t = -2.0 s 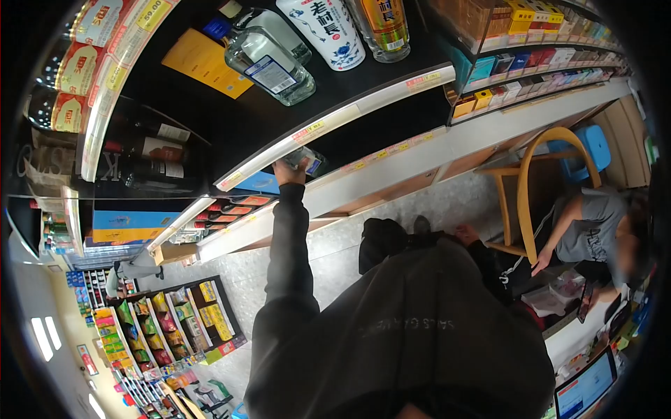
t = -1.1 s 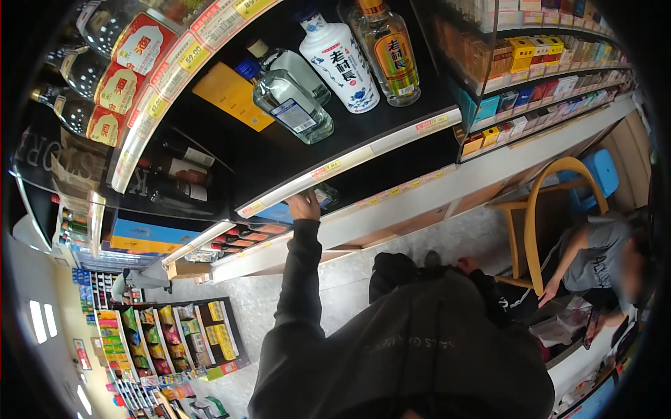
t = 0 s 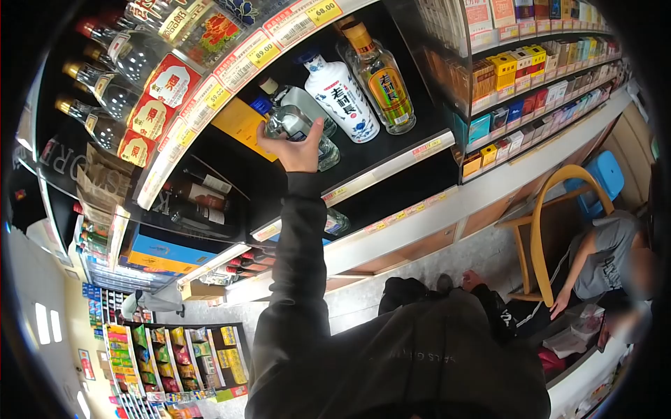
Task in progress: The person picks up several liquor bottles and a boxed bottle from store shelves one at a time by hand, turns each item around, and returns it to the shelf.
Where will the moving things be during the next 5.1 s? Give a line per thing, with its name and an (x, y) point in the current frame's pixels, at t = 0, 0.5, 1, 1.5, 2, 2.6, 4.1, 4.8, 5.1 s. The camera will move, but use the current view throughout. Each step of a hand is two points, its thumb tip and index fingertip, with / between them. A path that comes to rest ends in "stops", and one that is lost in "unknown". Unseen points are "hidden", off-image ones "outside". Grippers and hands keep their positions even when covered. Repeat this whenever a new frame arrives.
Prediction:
clear liquor bottle with blue cap: (300, 133) (296, 159) (313, 282) (346, 260) (348, 268) (343, 292) (333, 241) (340, 232) (338, 232)
left hand: (316, 121)/(264, 122) (315, 156)/(257, 154) (260, 330)/(258, 221) (292, 246)/(335, 193) (302, 270)/(336, 220) (340, 309)/(330, 277) (329, 245)/(317, 231) (342, 235)/(326, 225) (342, 234)/(332, 224)
right hand: (462, 280)/(463, 274) (434, 267)/(432, 257) (388, 266)/(326, 280) (385, 291)/(323, 282) (365, 320)/(344, 276) (368, 317)/(350, 280) (340, 218)/(345, 214) (374, 201)/(377, 188) (369, 191)/(373, 177)

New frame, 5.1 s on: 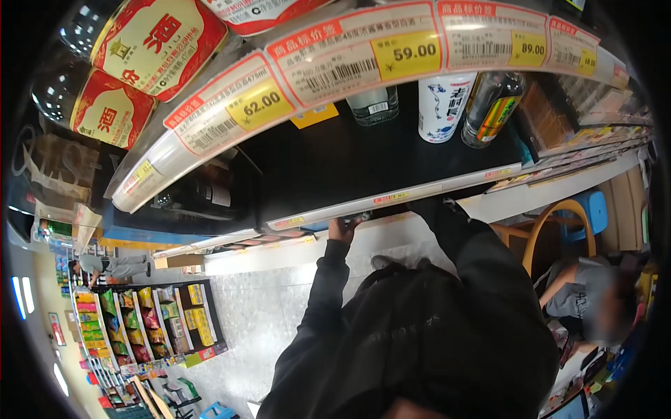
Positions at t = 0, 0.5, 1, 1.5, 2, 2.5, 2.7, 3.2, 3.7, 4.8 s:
clear liquor bottle with blue cap: (356, 218) (360, 215) (385, 209) (389, 209) (393, 203) stops
yellow and red liquor box: (315, 115) (315, 115) (315, 115) (315, 115) (315, 115) (315, 115) (315, 115) (331, 103) (307, 142) (319, 297)
left hand: (360, 221)/(350, 207) (363, 216)/(356, 204) (390, 212)/(384, 195) (389, 214)/(381, 201) (289, 258)/(285, 240) (264, 77)/(245, 60) (317, 60)/(245, 47) (305, 67)/(242, 66) (306, 143)/(222, 161) (345, 344)/(234, 349)
right hand: (402, 182)/(408, 167) (390, 178)/(396, 166) (429, 172)/(434, 162) (431, 171)/(436, 163) (425, 182)/(427, 174) (423, 279)/(423, 267) (447, 262)/(450, 252) (444, 260)/(443, 249) (435, 279)/(430, 268) (416, 287)/(392, 265)

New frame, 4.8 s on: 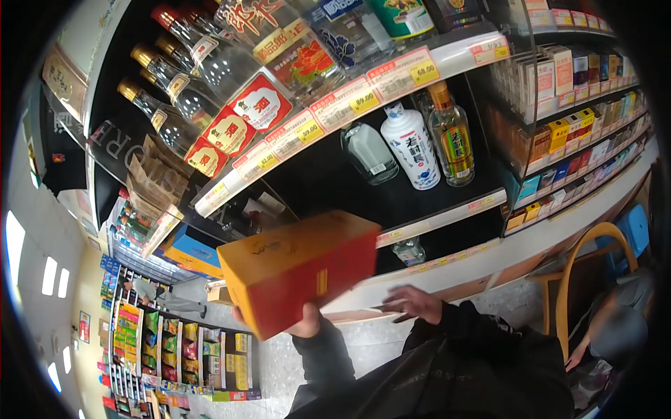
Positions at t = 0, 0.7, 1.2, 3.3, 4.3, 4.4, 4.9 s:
yellow and red liquor box: (299, 270) (358, 300) (391, 274) (415, 337) (386, 282) (385, 281) (379, 278)
left hand: (308, 304)/(241, 298) (314, 273)/(346, 243) (346, 289)/(358, 264) (403, 361)/(379, 327) (380, 304)/(374, 297) (378, 300)/(372, 292) (367, 291)/(361, 267)
right hand: (405, 307)/(389, 291) (384, 301)/(353, 313) (415, 312)/(408, 289) (425, 314)/(408, 316) (384, 262)/(376, 263) (385, 255)/(374, 261) (385, 260)/(370, 260)

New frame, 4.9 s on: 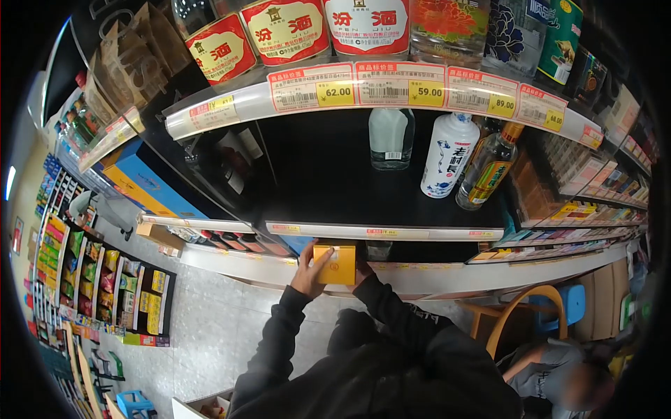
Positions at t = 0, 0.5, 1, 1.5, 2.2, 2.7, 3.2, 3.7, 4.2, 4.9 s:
yellow and red liquor box: (335, 263) (341, 250) (345, 250) (349, 249) (348, 247) (347, 245) (350, 245) stops
left hand: (327, 277)/(333, 252) (330, 250)/(328, 237) (337, 243)/(329, 233) (342, 238)/(335, 231) (346, 238)/(339, 233) (343, 248)/(338, 238) (343, 249)/(340, 238) (343, 250)/(341, 235) stops
right hand: (354, 250)/(337, 244) (352, 256)/(356, 247) (346, 268)/(356, 245) (339, 252)/(349, 235) (354, 241)/(356, 237) (384, 318)/(382, 315) (404, 320)/(409, 312) (381, 260)/(391, 248) (376, 260)/(381, 250) (382, 235)/(379, 228)

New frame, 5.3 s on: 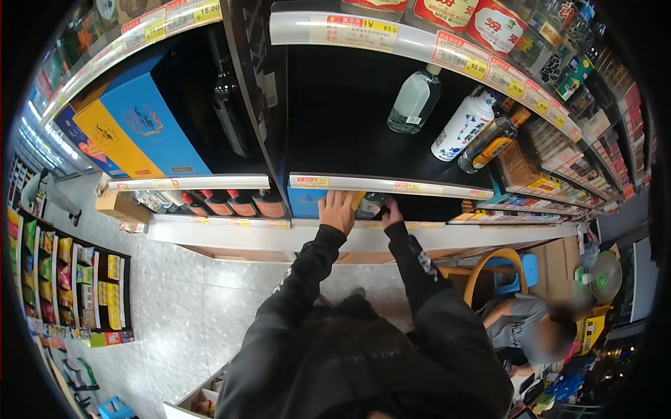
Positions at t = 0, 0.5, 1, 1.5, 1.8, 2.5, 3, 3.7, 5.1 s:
clear bottle with pink label and cream cap: (414, 102) (414, 102) (418, 103) (410, 116) (372, 137) (434, 275) (445, 255) (448, 261) (456, 253)
left hand: (349, 210)/(350, 190) (379, 262)/(393, 250) (433, 101)/(415, 65) (427, 120)/(409, 100) (382, 133)/(369, 119) (444, 284)/(457, 242) (439, 248)/(433, 215) (433, 245)/(424, 219) (432, 234)/(428, 220)
right hand: (384, 210)/(384, 196) (384, 330)/(383, 329) (401, 312)/(398, 311) (424, 298)/(420, 296) (421, 266)/(414, 265) (450, 293)/(410, 294) (448, 290)/(436, 260) (452, 290)/(431, 270) (449, 283)/(428, 266)

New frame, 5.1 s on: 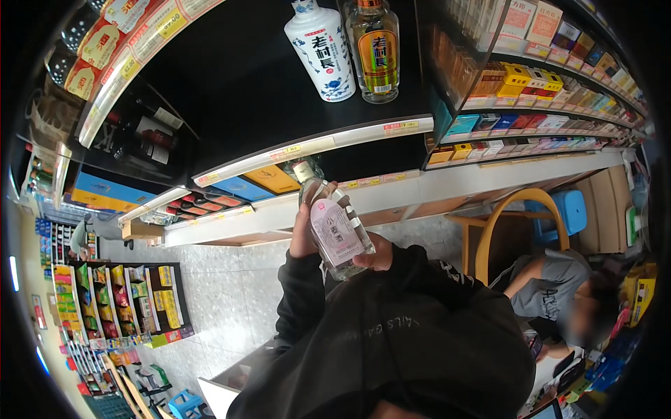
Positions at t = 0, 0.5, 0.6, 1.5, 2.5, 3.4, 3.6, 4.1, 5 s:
clear bottle with pink label and cream cap: (333, 225) (353, 221) (356, 206) (369, 160) stops
white liquor bottle with blue pattern: (321, 52) (321, 52) (321, 52) (321, 52) (321, 52) (320, 52) (310, 61) (261, 179) (323, 275)
left hand: (302, 204)/(321, 182) (361, 237)/(351, 209) (362, 224)/(353, 198) (373, 159)/(353, 138) (352, 184)/(362, 185) (345, 81)/(324, 52) (339, 89)/(312, 61) (304, 149)/(254, 132) (337, 313)/(330, 250)
right hand: (354, 262)/(336, 239) (360, 233)/(359, 212) (361, 205)/(361, 189) (367, 176)/(372, 151) (382, 238)/(380, 227) (384, 248)/(383, 239) (385, 247)/(384, 238) (380, 244)/(376, 232) (371, 288)/(338, 265)

